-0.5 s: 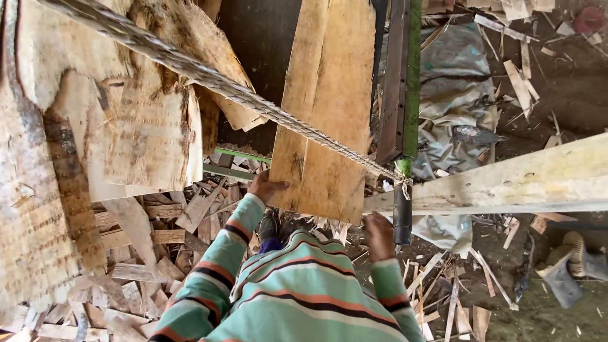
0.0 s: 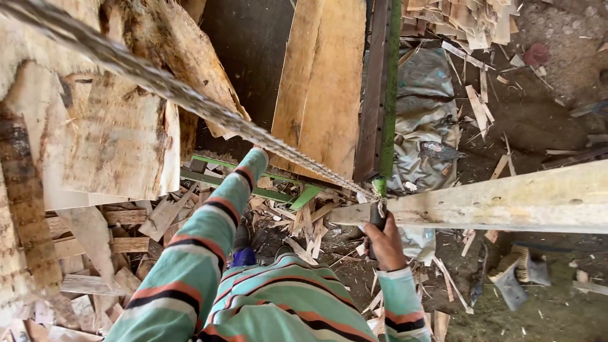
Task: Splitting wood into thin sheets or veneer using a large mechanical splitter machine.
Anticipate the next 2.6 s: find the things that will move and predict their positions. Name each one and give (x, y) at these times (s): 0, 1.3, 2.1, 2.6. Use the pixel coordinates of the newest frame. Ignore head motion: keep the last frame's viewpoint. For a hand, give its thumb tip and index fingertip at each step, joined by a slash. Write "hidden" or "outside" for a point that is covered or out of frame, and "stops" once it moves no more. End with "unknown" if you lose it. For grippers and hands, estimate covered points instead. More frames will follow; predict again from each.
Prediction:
long tan wood veneer sheet: (320, 85) (325, 90) (306, 117) (289, 98)
green cutter blade lever with black handle: (385, 100) (388, 111) (382, 94) (376, 77)
left hand: (285, 145)/(280, 133) (296, 140)/(291, 130) (259, 197)/(265, 189) (252, 208)/(249, 195)
right hand: (366, 224)/(374, 212) (367, 226)/(377, 217) (375, 221)/(365, 214) (290, 241)/(289, 235)

